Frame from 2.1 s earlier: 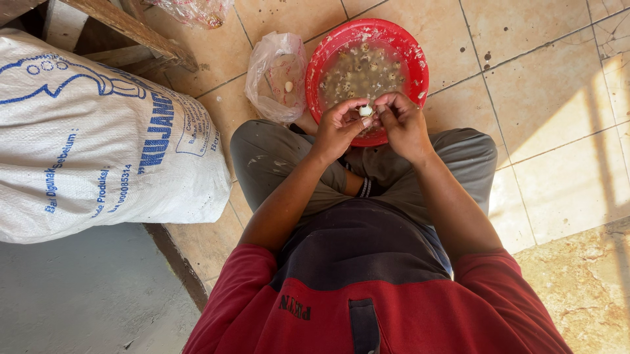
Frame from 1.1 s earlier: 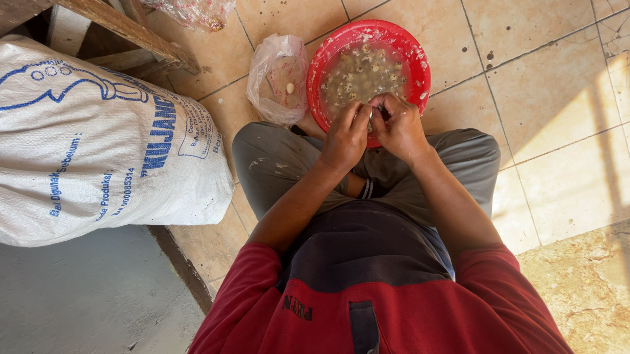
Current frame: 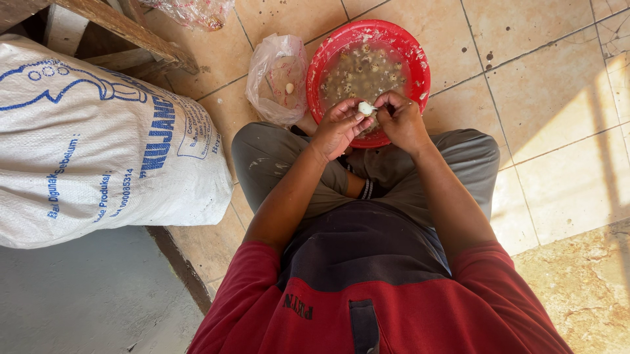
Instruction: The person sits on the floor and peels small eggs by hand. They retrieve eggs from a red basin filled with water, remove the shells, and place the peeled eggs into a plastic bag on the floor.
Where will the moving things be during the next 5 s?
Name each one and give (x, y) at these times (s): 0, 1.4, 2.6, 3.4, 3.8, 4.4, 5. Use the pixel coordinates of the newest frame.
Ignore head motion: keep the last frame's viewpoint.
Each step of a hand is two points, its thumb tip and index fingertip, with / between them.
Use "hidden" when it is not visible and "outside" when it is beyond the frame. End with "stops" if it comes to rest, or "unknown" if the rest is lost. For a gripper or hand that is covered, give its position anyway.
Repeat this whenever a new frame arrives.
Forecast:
left hand: (359, 116)/(363, 105) (368, 123)/(370, 107) (356, 106)/(354, 102) (358, 106)/(361, 103) (353, 103)/(355, 100) (355, 104)/(357, 103) (362, 114)/(367, 104)
right hand: (381, 109)/(377, 106) (370, 117)/(368, 108) (366, 109)/(366, 102) (377, 104)/(374, 103) (367, 113)/(368, 103) (375, 108)/(374, 103) (382, 107)/(375, 104)

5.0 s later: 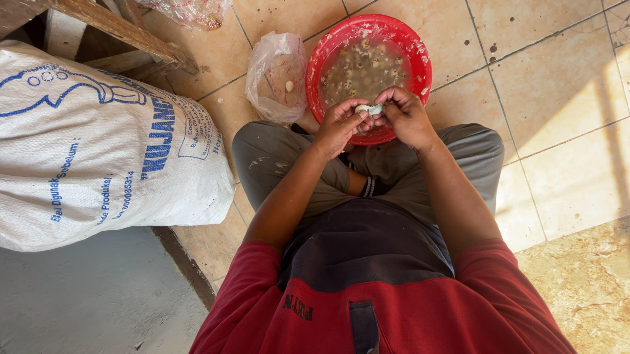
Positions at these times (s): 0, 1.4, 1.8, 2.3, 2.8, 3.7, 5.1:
small quail egg: (362, 109) (276, 71) stops
left hand: (364, 112)/(369, 102) (352, 107)/(355, 101) (347, 103)/(344, 98) (362, 114)/(362, 103) (369, 116)/(369, 102) (363, 114)/(370, 103) (364, 118)/(367, 101)
right hand: (385, 105)/(377, 102) (368, 122)/(367, 111) (354, 134)/(353, 124) (381, 105)/(376, 100) (381, 114)/(381, 108) (392, 102)/(389, 98) (384, 106)/(378, 101)

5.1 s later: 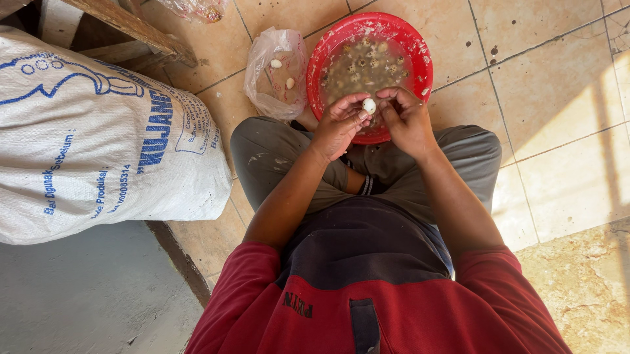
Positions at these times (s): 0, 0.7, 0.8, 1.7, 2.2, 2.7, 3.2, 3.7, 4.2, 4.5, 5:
left hand: (365, 113)/(368, 96) (371, 115)/(368, 106) (370, 116)/(367, 103) (363, 111)/(369, 96) (369, 112)/(371, 100) (372, 121)/(371, 98) (373, 118)/(372, 98) (374, 116)/(375, 103) (365, 95)/(365, 89) (366, 100)/(368, 90) (361, 106)/(366, 95)
right hand: (385, 102)/(380, 96) (380, 102)/(381, 98) (381, 102)/(384, 96) (386, 103)/(377, 99) (380, 103)/(379, 100) (375, 111)/(373, 106) (380, 106)/(379, 101) (384, 109)/(382, 101) (378, 114)/(380, 98) stops

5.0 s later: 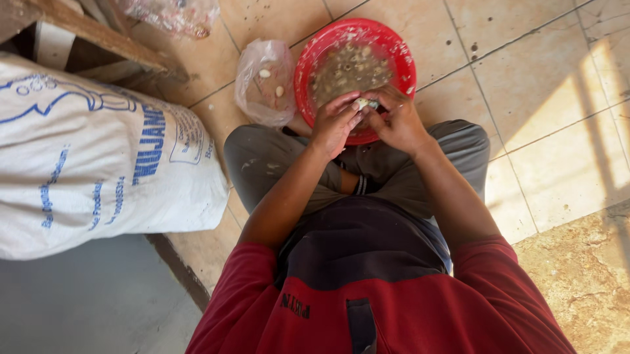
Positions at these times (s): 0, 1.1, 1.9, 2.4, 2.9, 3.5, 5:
small quail egg: (361, 103) (359, 100) (362, 100) (286, 80) (279, 70) stops
left hand: (354, 105)/(359, 94) (360, 100)/(359, 90) (358, 103)/(361, 95) (285, 61)/(283, 61) (325, 81)/(321, 78) (343, 98)/(344, 95) (363, 95)/(362, 85)
right hand: (366, 111)/(365, 96) (367, 100)/(366, 91) (372, 94)/(370, 95) (386, 88)/(381, 78) (361, 117)/(362, 108) (353, 133)/(354, 125) (351, 139)/(349, 125)

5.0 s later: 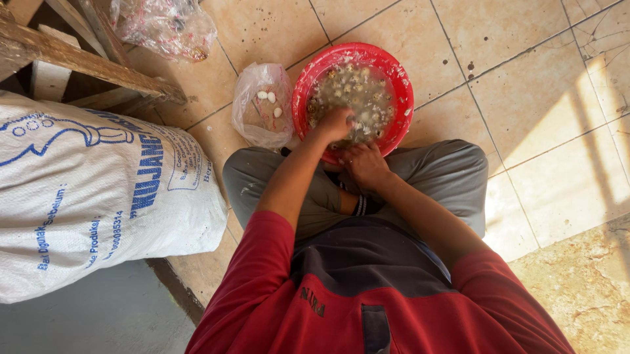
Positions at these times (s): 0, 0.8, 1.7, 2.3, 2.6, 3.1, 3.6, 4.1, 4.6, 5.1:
left hand: (353, 120)/(352, 110) (333, 127)/(333, 117) (357, 145)/(356, 127) (353, 142)/(358, 127) (354, 144)/(358, 128) (359, 145)/(357, 131) (351, 145)/(356, 131) (357, 144)/(357, 128) stops
right hand: (344, 165)/(341, 152) (349, 140)/(348, 136) (364, 140)/(364, 127) (371, 138)/(370, 131) (374, 133)/(372, 128) (363, 140)/(361, 133) (372, 126)/(372, 123) (364, 140)/(360, 133) (375, 128)/(372, 121) (365, 137)/(363, 132)

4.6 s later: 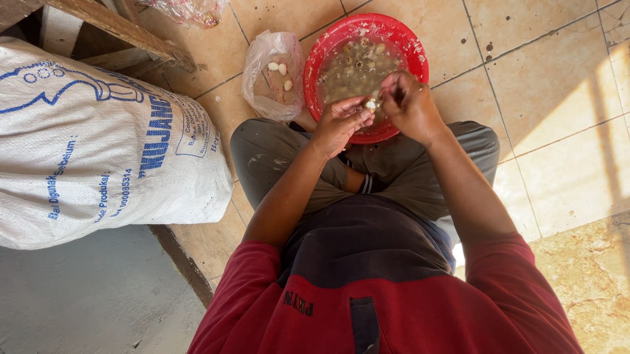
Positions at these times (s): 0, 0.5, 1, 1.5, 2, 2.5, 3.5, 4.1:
small quail egg: (370, 104) (371, 102) (372, 106) (366, 102) (369, 107) (365, 98) (370, 102) (359, 95)
left hand: (367, 111)/(372, 97) (372, 113)/(371, 94) (373, 115)/(374, 97) (369, 110)/(367, 94) (370, 113)/(369, 99) (366, 108)/(366, 88) (367, 110)/(370, 91) (349, 95)/(353, 89)
right hand: (388, 95)/(387, 87) (378, 101)/(376, 96) (381, 97)/(382, 91) (374, 101)/(369, 97) (379, 100)/(374, 96) (386, 94)/(381, 89) (382, 97)/(377, 92) (385, 89)/(384, 88)

